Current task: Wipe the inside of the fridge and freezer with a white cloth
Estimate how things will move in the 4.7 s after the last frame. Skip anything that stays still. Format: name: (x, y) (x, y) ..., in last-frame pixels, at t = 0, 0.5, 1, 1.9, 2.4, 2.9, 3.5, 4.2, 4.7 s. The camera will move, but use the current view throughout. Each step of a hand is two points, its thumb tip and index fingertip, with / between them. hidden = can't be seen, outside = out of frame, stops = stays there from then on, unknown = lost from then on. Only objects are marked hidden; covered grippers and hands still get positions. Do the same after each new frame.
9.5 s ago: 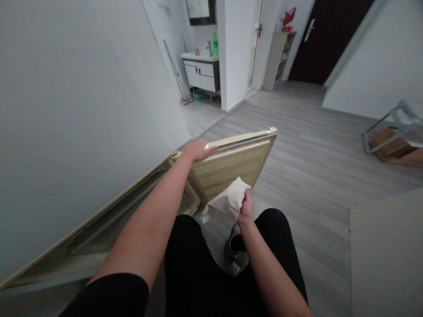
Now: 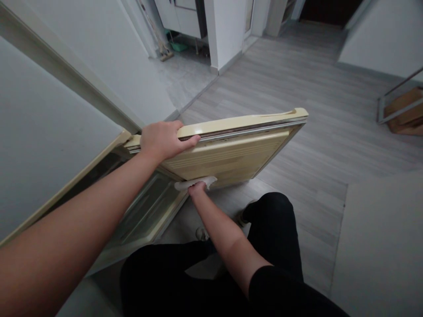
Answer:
white cloth: hidden hidden (196, 174) (182, 174) (290, 157) (263, 192) (203, 269) (200, 278) outside
cream freezer door: (221, 154) (222, 155) (222, 155) (227, 166) (230, 190) (229, 218) (199, 307) (195, 312) outside
plastic pack of wipes: hidden hidden hidden hidden (222, 313) (234, 305) outside outside outside
left hand: (198, 138)/(185, 134) (199, 139)/(184, 135) (199, 139)/(182, 134) (191, 131)/(184, 137) (198, 197)/(191, 177) (244, 299)/(231, 269) outside/(230, 291) outside/(236, 288) outside

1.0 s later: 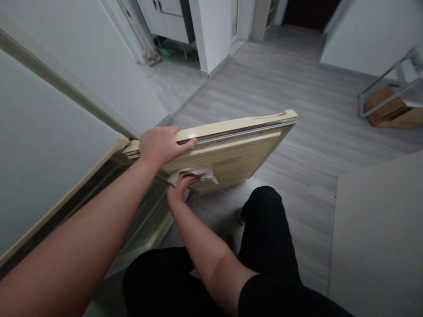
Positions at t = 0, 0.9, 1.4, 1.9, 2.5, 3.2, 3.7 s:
white cloth: (194, 176) (180, 177) (281, 152) (259, 186) (210, 262) (207, 270) outside
cream freezer door: (218, 156) (224, 166) (228, 188) (229, 214) (207, 299) (205, 304) outside
plastic pack of wipes: hidden hidden (230, 304) (240, 298) outside outside outside
left hand: (195, 142)/(178, 138) (187, 134)/(180, 141) (198, 197)/(190, 178) (249, 293)/(234, 266) outside/(235, 287) (261, 316)/(240, 284) outside
right hand: (178, 174)/(194, 167) (174, 193)/(170, 183) (273, 152)/(269, 143) (262, 197)/(252, 173) (202, 287)/(199, 243) (198, 291)/(191, 246) outside

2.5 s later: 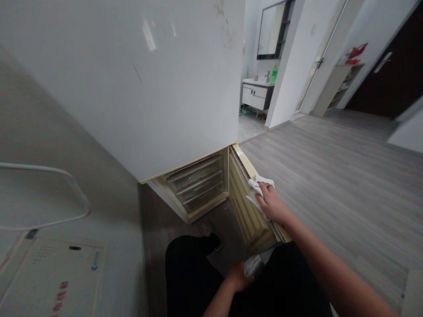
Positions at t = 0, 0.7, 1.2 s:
white cloth: (260, 189) (259, 191) (207, 217)
cream freezer door: (252, 207) (251, 208) (212, 209)
plastic pack of wipes: (254, 266) (259, 275) (232, 304)
left hand: (253, 279)/(249, 262) (266, 284)/(253, 266) (195, 232)/(183, 228)
right hand: (256, 193)/(257, 183) (255, 192)/(254, 181) (210, 211)/(208, 199)

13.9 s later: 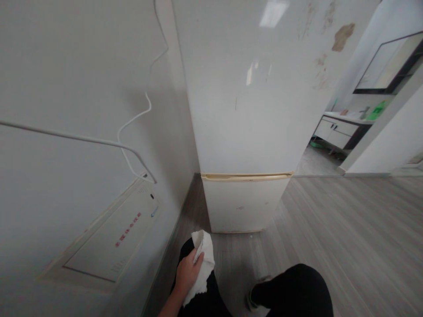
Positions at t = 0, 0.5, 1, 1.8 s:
white cloth: (201, 260) (201, 260) (217, 257) (247, 256)
left hand: (201, 253)/(201, 255) (201, 252)/(202, 253) (213, 261)/(213, 253) (226, 246)/(222, 243)

